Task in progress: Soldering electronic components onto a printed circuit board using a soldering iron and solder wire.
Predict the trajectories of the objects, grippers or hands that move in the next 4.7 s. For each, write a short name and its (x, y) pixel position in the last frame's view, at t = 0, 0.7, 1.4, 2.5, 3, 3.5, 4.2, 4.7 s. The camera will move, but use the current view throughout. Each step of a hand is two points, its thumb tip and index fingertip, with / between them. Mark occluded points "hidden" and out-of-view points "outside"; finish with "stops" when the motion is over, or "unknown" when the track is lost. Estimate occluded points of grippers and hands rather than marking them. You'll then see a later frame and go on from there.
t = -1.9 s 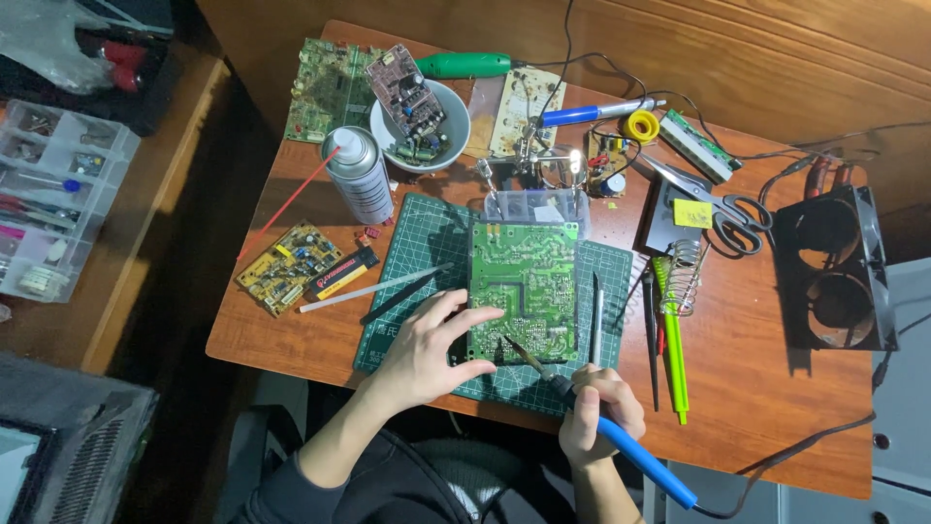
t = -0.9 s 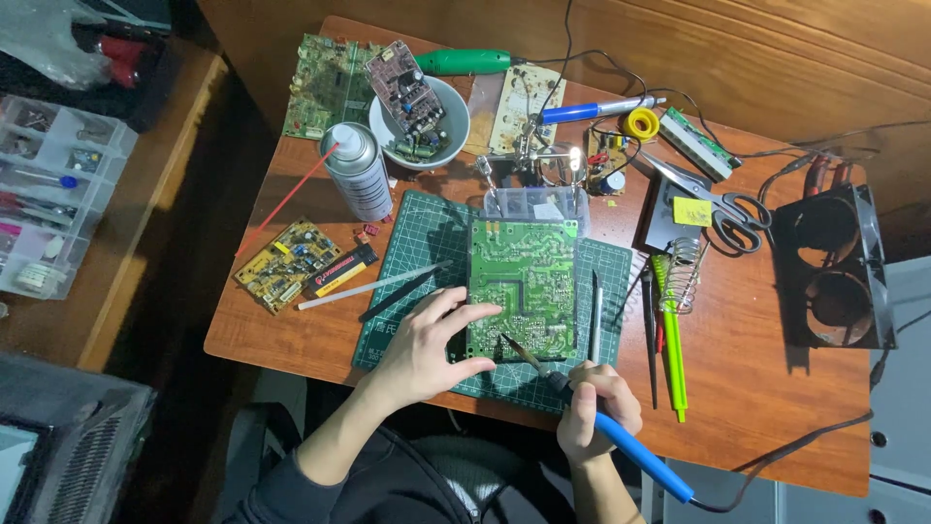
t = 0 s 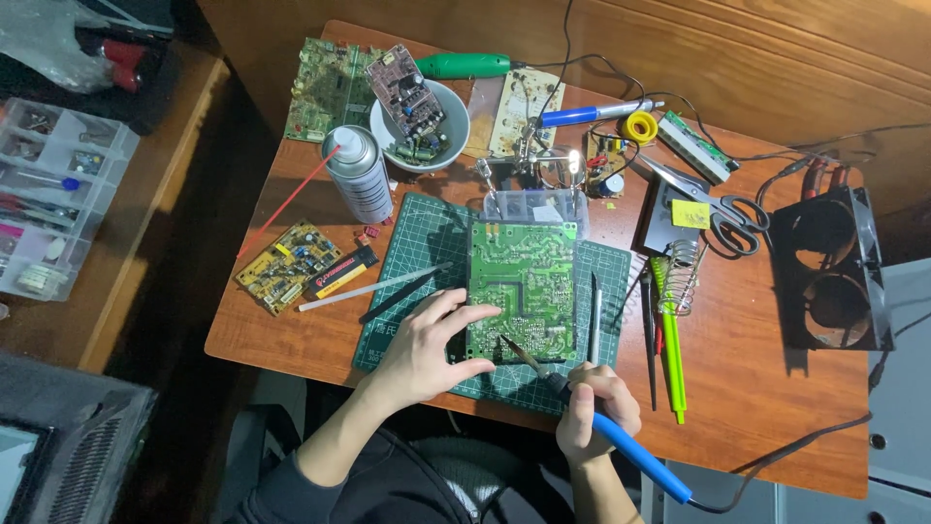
left hand: (492, 368)/(495, 311) (491, 371)/(488, 292) (492, 370)/(492, 297) stops

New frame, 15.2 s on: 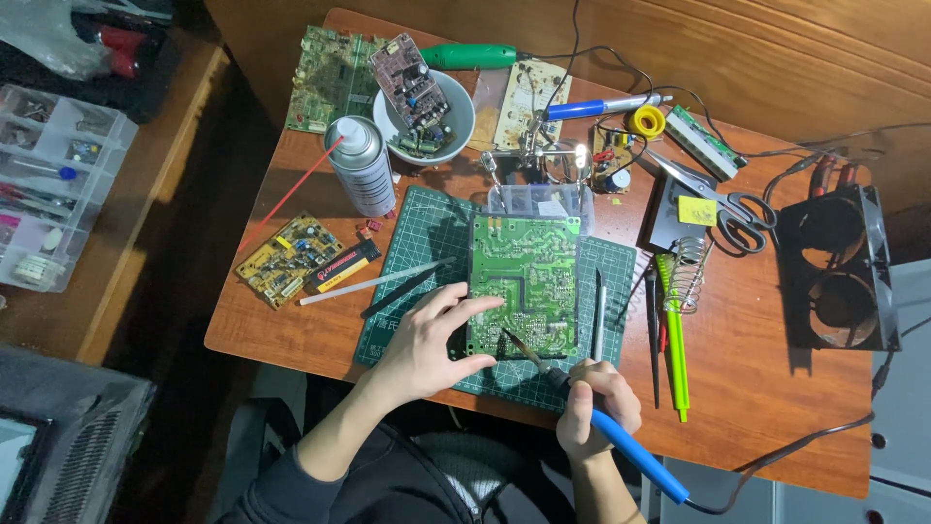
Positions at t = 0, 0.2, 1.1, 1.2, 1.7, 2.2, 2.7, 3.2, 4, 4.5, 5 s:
soldering iron with light blue handle and dark collar: (594, 413) (594, 414) (589, 408) (589, 409) (589, 408) (587, 407) (583, 404) (582, 403) (579, 401) (596, 415) (597, 422)
right hand: (582, 384)/(575, 391) (580, 382)/(574, 392) (576, 378)/(572, 386) (577, 378)/(572, 386) (576, 378)/(572, 386) (573, 375)/(570, 384) (566, 374)/(570, 381) (564, 371)/(569, 379) (560, 370)/(566, 376) (591, 397)/(582, 388) (586, 396)/(580, 395)

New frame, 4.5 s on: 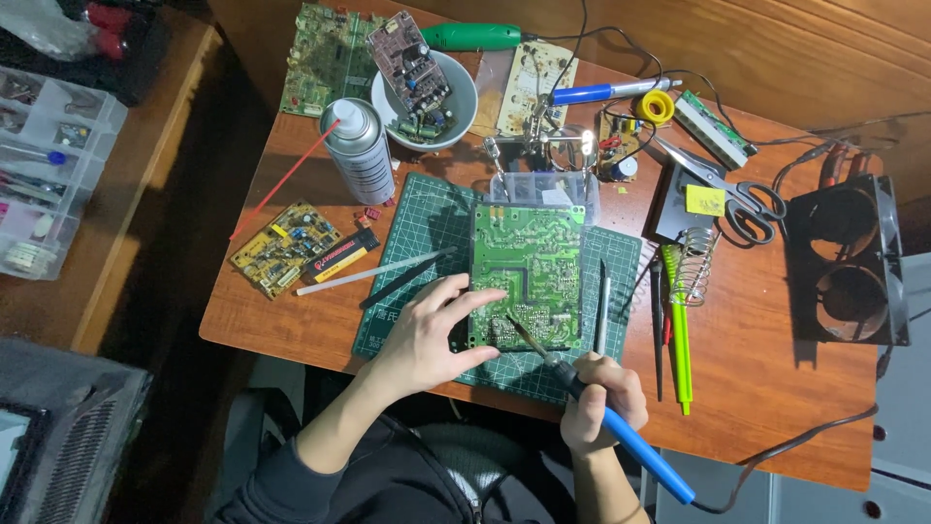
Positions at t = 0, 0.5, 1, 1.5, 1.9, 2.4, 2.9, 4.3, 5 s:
large green circuit board: (527, 277) (528, 277) (530, 277) (531, 278) (528, 277) (526, 265) (516, 248) (539, 226) (539, 223)
soldering iron with light blue handle and dark collar: (599, 409) (601, 416) (598, 412) (594, 412) (604, 415) (640, 413) (654, 424) (646, 361) (629, 344)
left hand: (494, 354)/(501, 294) (488, 354)/(502, 291) (490, 354)/(503, 290) (489, 355)/(502, 291) (488, 352)/(499, 289) (489, 339)/(496, 287) (484, 326)/(490, 276) (496, 301)/(510, 252) (498, 298)/(509, 251)
right hand: (595, 391)/(585, 381) (590, 390)/(583, 388) (587, 383)/(582, 386) (581, 381)/(576, 386) (601, 390)/(593, 390) (653, 396)/(641, 396) (662, 401)/(648, 407) (626, 325)/(625, 350) (623, 320)/(614, 335)

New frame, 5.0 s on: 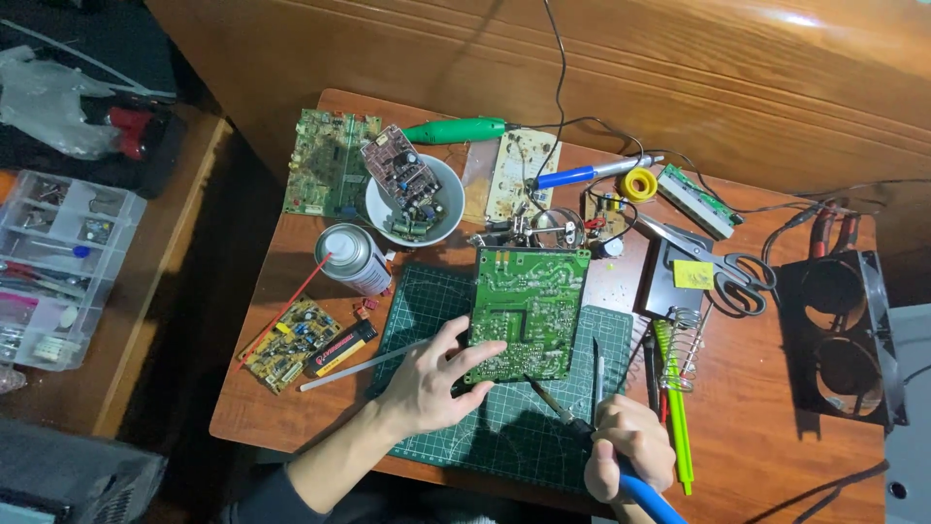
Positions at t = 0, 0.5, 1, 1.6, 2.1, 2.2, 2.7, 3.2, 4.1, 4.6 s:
soldering iron with light blue handle and dark collar: (611, 463) (628, 467) (632, 467) (631, 485) (666, 496) (664, 498) (639, 497) (628, 486) stops
right hand: (603, 441)/(597, 448) (615, 439)/(617, 452) (619, 436)/(621, 452) (616, 455)/(622, 476) (654, 461)/(655, 482) (650, 457)/(656, 485) (614, 455)/(619, 474) (612, 446)/(614, 468) stops

